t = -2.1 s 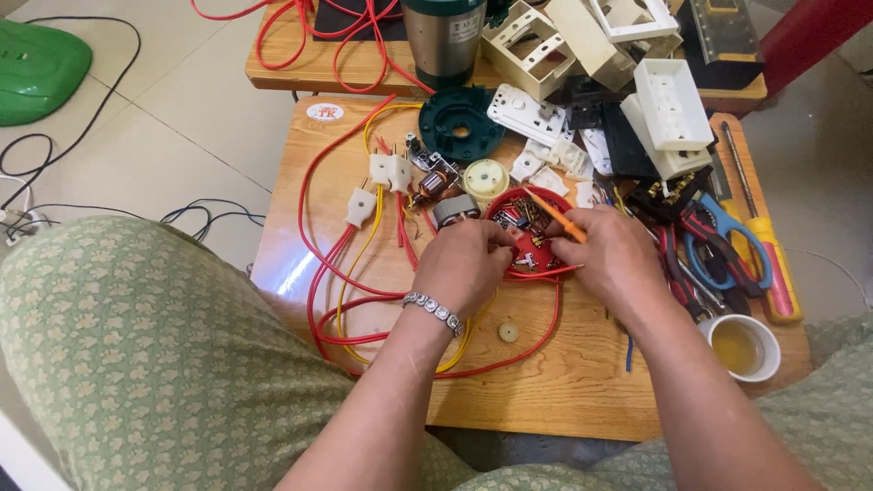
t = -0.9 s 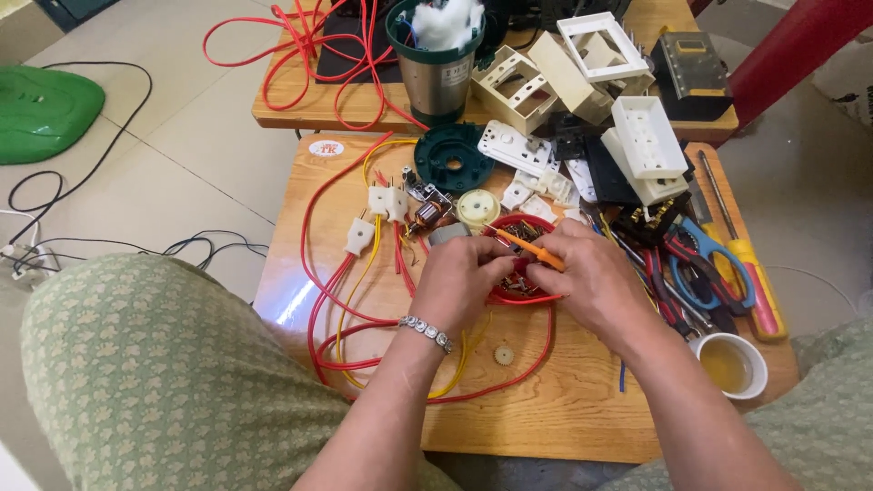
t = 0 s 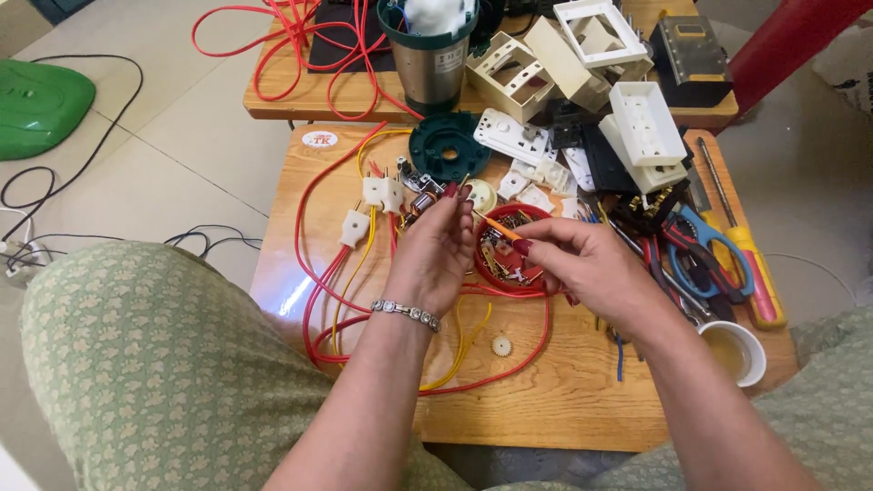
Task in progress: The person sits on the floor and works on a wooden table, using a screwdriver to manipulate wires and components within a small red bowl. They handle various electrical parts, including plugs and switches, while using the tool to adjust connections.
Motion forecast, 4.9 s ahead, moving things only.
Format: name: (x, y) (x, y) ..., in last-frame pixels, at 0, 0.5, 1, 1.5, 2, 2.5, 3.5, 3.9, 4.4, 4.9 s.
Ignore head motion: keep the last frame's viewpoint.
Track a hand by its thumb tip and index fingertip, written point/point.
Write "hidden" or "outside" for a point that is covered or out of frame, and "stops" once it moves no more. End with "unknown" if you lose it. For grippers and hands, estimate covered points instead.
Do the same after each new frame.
small orange screwdriver: (506, 232) (502, 226) (507, 227) (503, 229) (500, 230) (516, 234) (525, 237) (603, 218) (581, 246) (560, 244)
brass plug pin: (465, 181) (475, 188) (479, 189) (477, 198) (469, 194) (478, 196) (485, 200) (470, 181) (488, 187) (482, 197)
left hand: (458, 197)/(464, 196) (462, 202)/(471, 203) (464, 200)/(473, 202) (467, 206)/(473, 203) (461, 209)/(465, 208) (467, 204)/(474, 207) (475, 209)/(480, 210) (458, 195)/(457, 186) (480, 204)/(483, 197) (469, 203)/(471, 203)
right hand: (535, 253)/(518, 238) (530, 241)/(515, 228) (536, 234)/(518, 231) (527, 251)/(514, 232) (537, 255)/(503, 230) (533, 261)/(519, 236) (536, 263)/(516, 236) (583, 248)/(573, 234) (549, 288)/(534, 271) (510, 252)/(508, 244)

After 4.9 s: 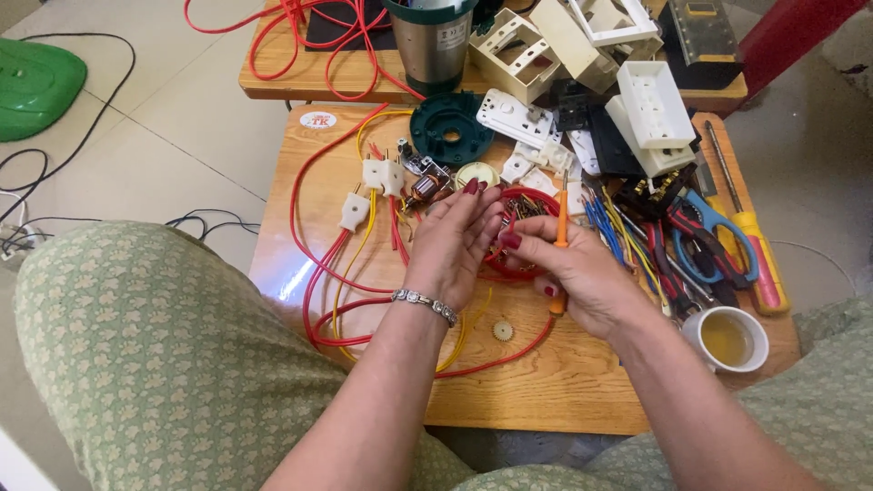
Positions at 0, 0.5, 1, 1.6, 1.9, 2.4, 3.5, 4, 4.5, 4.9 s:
red two-core cable with stripped ends: (323, 267) (338, 263) stops
brass plug pin: (483, 184) (487, 191) (491, 195) (495, 196) (491, 196) (494, 204) (487, 189) (489, 184) (490, 184) (486, 174)
left hand: (470, 190)/(472, 191) (477, 191)/(490, 194) (483, 194)/(495, 194) (487, 198)/(499, 198) (487, 198)/(497, 199) (486, 203)/(492, 209) (496, 193)/(498, 191) (494, 190)/(501, 187) (497, 192)/(502, 196) (487, 188)/(492, 188)
right hand: (512, 240)/(509, 232) (517, 223)/(515, 226) (518, 228)/(516, 232) (520, 229)/(516, 236) (517, 229)/(512, 236) (514, 234)/(506, 237) (516, 228)/(508, 230) (515, 217)/(508, 224) (507, 218)/(517, 225) (534, 223)/(531, 216)

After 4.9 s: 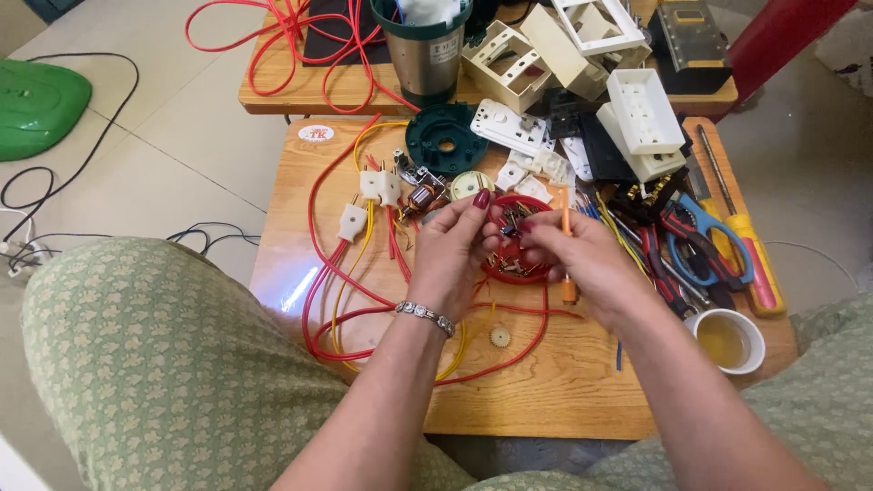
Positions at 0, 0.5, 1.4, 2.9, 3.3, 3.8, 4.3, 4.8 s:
small orange screwdriver: (566, 229) (546, 214) (558, 237) (549, 247) (541, 253) (553, 262) (539, 225) (580, 248)
red two-core cable with stripped ends: (338, 276) (335, 272) (330, 275) (325, 284) (322, 285) stops
brass plug pin: (482, 184) (492, 199) (509, 226) (505, 229) (509, 236) (512, 239) (494, 215) (486, 203)
left hand: (483, 198)/(488, 198) (492, 208)/(495, 207) (499, 228)/(508, 226) (493, 234)/(496, 229) (497, 240)/(501, 236) (503, 242)/(505, 237) (491, 225)/(493, 224) (489, 215)/(492, 216)
right hand: (530, 232)/(528, 224) (580, 239)/(559, 216) (567, 251)/(560, 239) (566, 270)/(555, 257) (568, 261)/(552, 258) (573, 259)/(550, 261) (554, 248)/(544, 239) (567, 271)/(563, 278)

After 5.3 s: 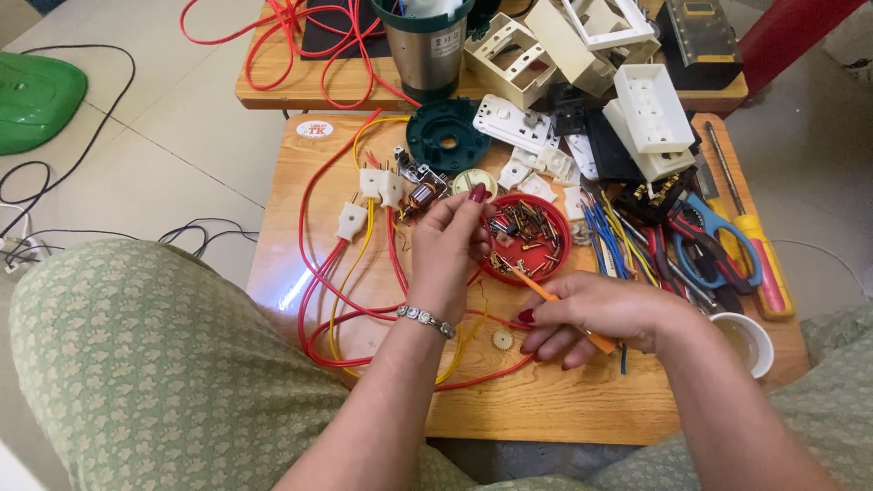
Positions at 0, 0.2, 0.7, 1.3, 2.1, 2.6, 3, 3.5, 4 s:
small orange screwdriver: (548, 296) (572, 271) (586, 226) (597, 221) (557, 249) (580, 232) (579, 233) (579, 232) (582, 226)
brass plug pin: (471, 183) (474, 184) (502, 208) (558, 192) (566, 168) stops
left hand: (477, 196)/(483, 196) (477, 199)/(483, 201) (503, 218)/(513, 216) (509, 226)/(518, 224) (527, 293)/(530, 268) (539, 284)/(528, 272) (548, 280)/(547, 273) (547, 282)/(537, 272) (532, 259)/(529, 241)
right hand: (536, 318)/(525, 319) (559, 286)/(550, 293) (535, 231)/(545, 210) (554, 232)/(554, 221) (555, 283)/(539, 276) (561, 263)/(564, 260) (562, 264)/(562, 263) (565, 266)/(563, 263) (570, 259)/(566, 256)

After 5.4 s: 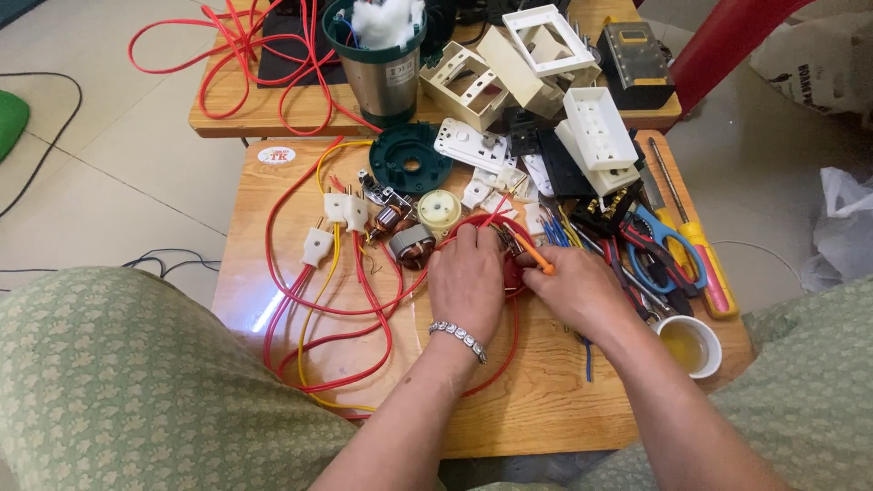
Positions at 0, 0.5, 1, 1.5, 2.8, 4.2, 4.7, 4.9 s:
small orange screwdriver: (533, 252) (538, 231) (548, 228) (535, 231) (485, 229) (491, 242) (493, 265) (475, 279)
brass plug pin: hidden hidden (499, 234) (495, 246) (443, 191) (462, 209) (444, 232) (448, 255)
left hand: (497, 251)/(488, 251) (499, 234)/(494, 232) (493, 231)/(501, 228) (485, 243)/(486, 231) (436, 202)/(443, 196) (453, 215)/(454, 211) (435, 237)/(436, 234) (438, 262)/(440, 256)
right hand: (527, 278)/(520, 266) (518, 255)/(513, 253) (507, 246)/(511, 242) (508, 264)/(510, 253) (514, 252)/(500, 227) (519, 255)/(503, 241) (498, 282)/(476, 255) (502, 298)/(480, 294)

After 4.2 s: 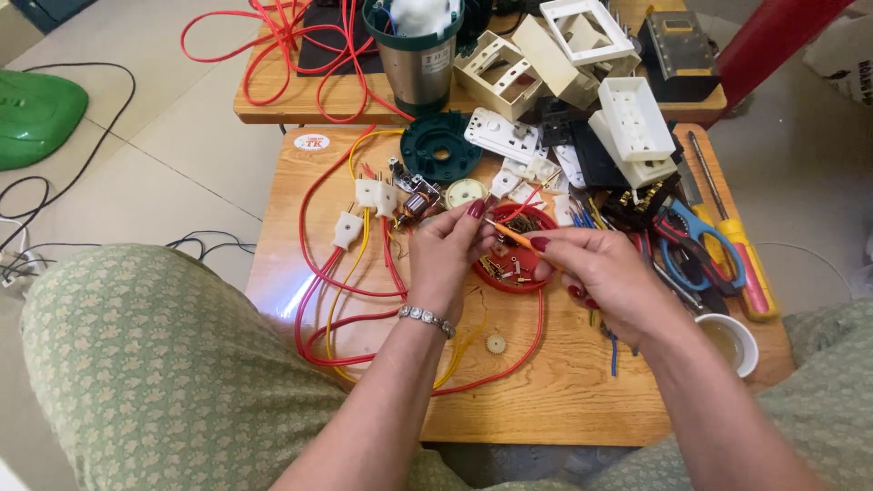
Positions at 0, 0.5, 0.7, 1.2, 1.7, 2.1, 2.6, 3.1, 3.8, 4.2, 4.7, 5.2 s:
small orange screwdriver: (516, 236) (518, 259) (499, 274) (488, 302) (486, 296) (487, 290) (503, 293) (497, 289) (532, 268) (517, 227) (540, 218) (553, 241)
red two-core cable with stripped ends: (327, 281) (327, 281) (327, 281) (327, 281) (327, 281) (327, 281) (327, 281) (327, 281) (327, 281) (298, 293) (303, 287) (317, 283)
brass plug pin: (551, 179) (551, 179) (551, 179) (551, 179) (551, 179) (551, 179) (551, 179) (551, 179) (551, 179) (539, 179) (526, 180) (559, 160)
brass plug pin: (487, 203) (469, 226) (472, 249) (461, 278) (457, 274) (459, 266) (458, 261) (456, 256) (455, 241) (442, 221) (451, 215) (457, 218)
left hand: (478, 209)/(479, 206) (460, 231)/(461, 228) (461, 256)/(464, 250) (450, 283)/(460, 276) (447, 278)/(451, 273) (450, 268)/(454, 263) (450, 260)/(454, 255) (447, 256)/(451, 249) (448, 253)/(449, 241) (446, 230)/(444, 229) (456, 228)/(452, 222) (462, 222)/(459, 221)
right hand: (544, 250)/(528, 236) (522, 277)/(500, 249) (526, 293)/(503, 288) (515, 315)/(493, 300) (513, 310)/(494, 298) (512, 314)/(496, 295) (504, 312)/(490, 282) (501, 306)/(483, 279) (525, 292)/(518, 272) (502, 244)/(495, 225) (498, 229)/(515, 224) (532, 208)/(533, 208)

